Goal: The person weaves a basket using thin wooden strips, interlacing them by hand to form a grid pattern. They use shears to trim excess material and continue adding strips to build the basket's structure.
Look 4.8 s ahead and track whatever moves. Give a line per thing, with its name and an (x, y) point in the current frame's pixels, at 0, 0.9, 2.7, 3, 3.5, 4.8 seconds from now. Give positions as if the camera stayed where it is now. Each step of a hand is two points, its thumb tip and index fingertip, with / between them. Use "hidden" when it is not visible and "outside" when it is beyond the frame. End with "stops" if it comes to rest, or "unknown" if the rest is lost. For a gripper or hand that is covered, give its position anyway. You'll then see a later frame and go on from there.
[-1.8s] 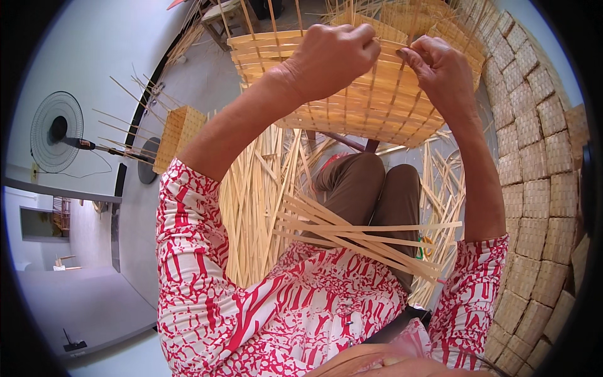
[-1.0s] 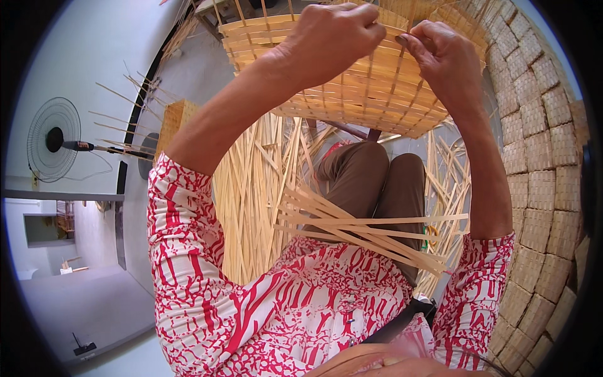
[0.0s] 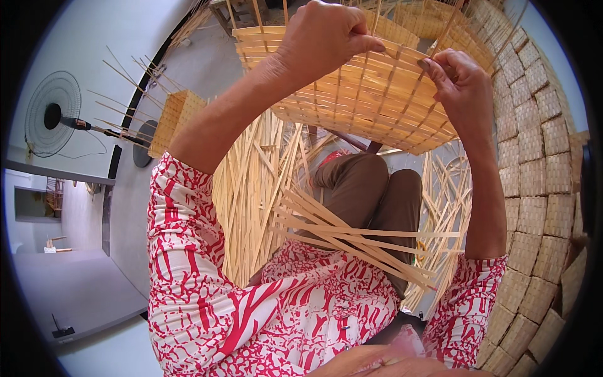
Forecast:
partly woven wooden strip basket: (363, 92) (352, 94) (369, 102) (365, 98) (353, 109) (362, 95)
left hand: (382, 42)/(357, 36) (302, 55)/(299, 49) (309, 64)/(306, 61) (309, 59)/(307, 55) (316, 35)/(312, 31) (321, 47)/(322, 46)
right hand: (423, 61)/(434, 66) (377, 91)/(371, 80) (360, 35)/(352, 27) (334, 47)/(328, 45) (330, 34)/(318, 30) (336, 43)/(335, 39)

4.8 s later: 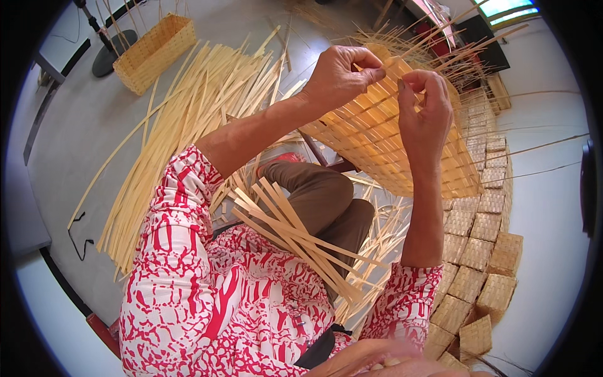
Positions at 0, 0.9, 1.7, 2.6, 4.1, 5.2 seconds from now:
partly woven wooden strip basket: (391, 130) (390, 134) (399, 138) (400, 131) (411, 144) (404, 145)
left hand: (385, 73)/(381, 71) (405, 84)/(398, 68) (368, 55)/(373, 48) (386, 66)/(386, 67) (426, 105)/(426, 102) (397, 92)/(395, 87)
right hand: (404, 82)/(407, 80) (417, 102)/(421, 94) (391, 67)/(383, 57) (417, 120)/(416, 115) (382, 144)/(387, 129) (419, 115)/(426, 122)

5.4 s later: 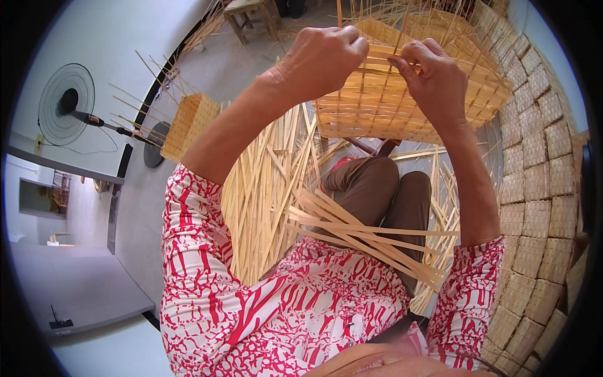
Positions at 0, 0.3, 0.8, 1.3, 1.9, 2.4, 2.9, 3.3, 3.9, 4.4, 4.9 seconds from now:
partly woven wooden strip basket: (400, 94) (399, 94) (393, 92) (403, 95) (361, 63) (381, 71) (372, 72) stops
left hand: (355, 52)/(351, 50) (348, 51)/(341, 21) (340, 54)/(336, 47) (316, 109)/(320, 88) (408, 118)/(409, 101) (454, 115)/(452, 95) (458, 28)/(458, 26) (458, 34)/(455, 32) (441, 29)/(446, 22) (405, 23)/(403, 22) (402, 25)/(401, 22)
right hand: (393, 57)/(408, 58) (400, 55)/(412, 56) (401, 60)/(406, 45) (409, 200)/(406, 187) (397, 217)/(395, 213) (420, 204)/(421, 192) (451, 35)/(444, 24) (456, 34)/(449, 25) (458, 27)/(452, 22) (460, 28)/(458, 20) (420, 20)/(418, 19)

